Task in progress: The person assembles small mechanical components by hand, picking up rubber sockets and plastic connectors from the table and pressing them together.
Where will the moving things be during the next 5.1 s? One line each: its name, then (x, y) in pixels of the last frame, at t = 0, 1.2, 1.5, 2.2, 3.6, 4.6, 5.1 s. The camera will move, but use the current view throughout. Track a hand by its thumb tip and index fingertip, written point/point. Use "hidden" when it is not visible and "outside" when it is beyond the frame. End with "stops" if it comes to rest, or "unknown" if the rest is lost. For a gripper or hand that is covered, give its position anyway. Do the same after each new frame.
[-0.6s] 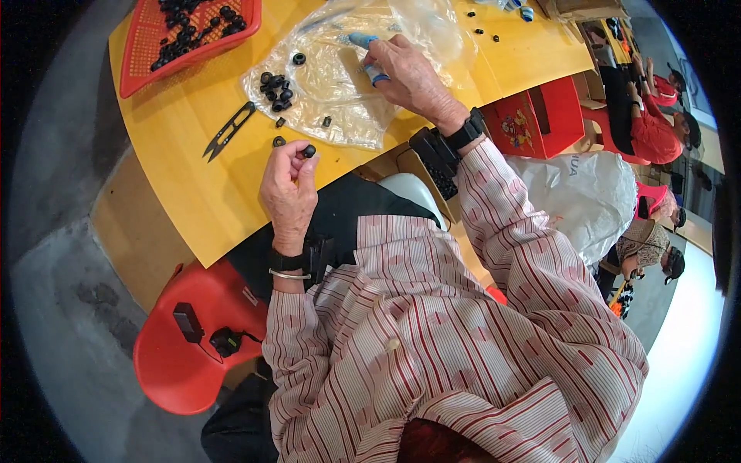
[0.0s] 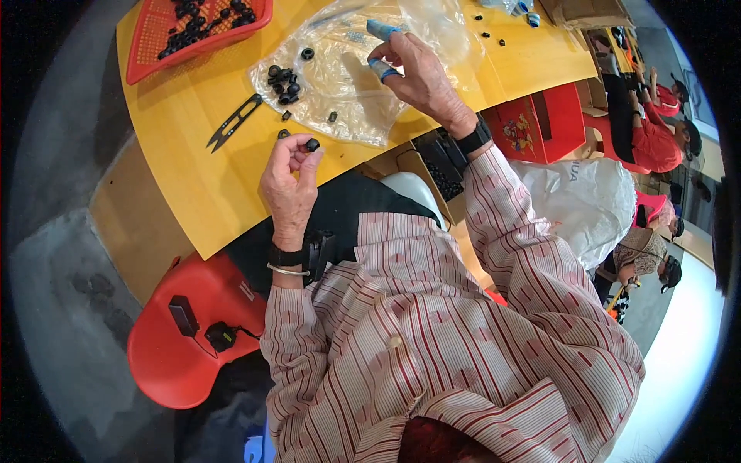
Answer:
round black rubber socket: (311, 145) (314, 156) (306, 157) (311, 159) (310, 184) (248, 204) (218, 219)
left hand: (316, 152)/(307, 141) (325, 160)/(302, 157) (318, 163)/(300, 155) (320, 171)/(307, 154) (316, 191)/(307, 182) (255, 209)/(245, 203) (224, 221)/(213, 216)
right hand: (387, 73)/(382, 52) (339, 169)/(304, 143) (350, 164)/(303, 137) (354, 171)/(312, 147) (361, 130)/(339, 115) (186, 115)/(184, 99) (248, 222)/(219, 198)

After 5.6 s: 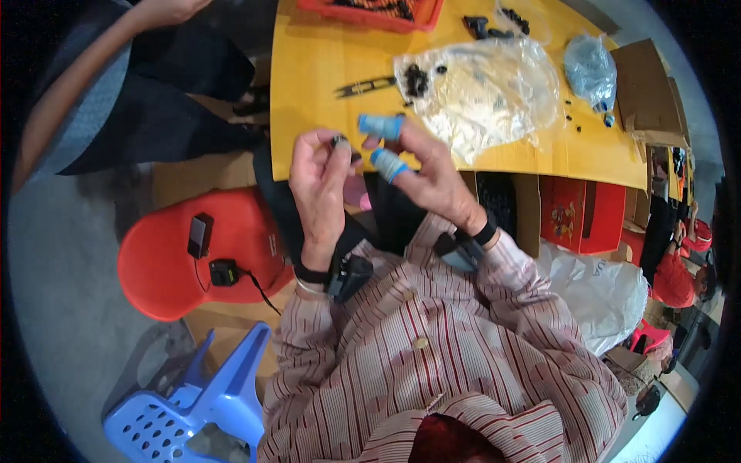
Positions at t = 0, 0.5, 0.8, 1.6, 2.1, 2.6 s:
round black rubber socket: (338, 141) (368, 129) (377, 131) (382, 133) (385, 138) (389, 141)
left hand: (345, 144)/(335, 135) (375, 134)/(360, 121) (384, 137)/(371, 122) (393, 141)/(378, 128) (396, 147)/(383, 132) (398, 149)/(382, 135)
right hand: (381, 161)/(368, 126) (404, 171)/(402, 140) (404, 168)/(405, 144) (407, 168)/(414, 146) (411, 170)/(417, 149) (410, 174)/(415, 150)

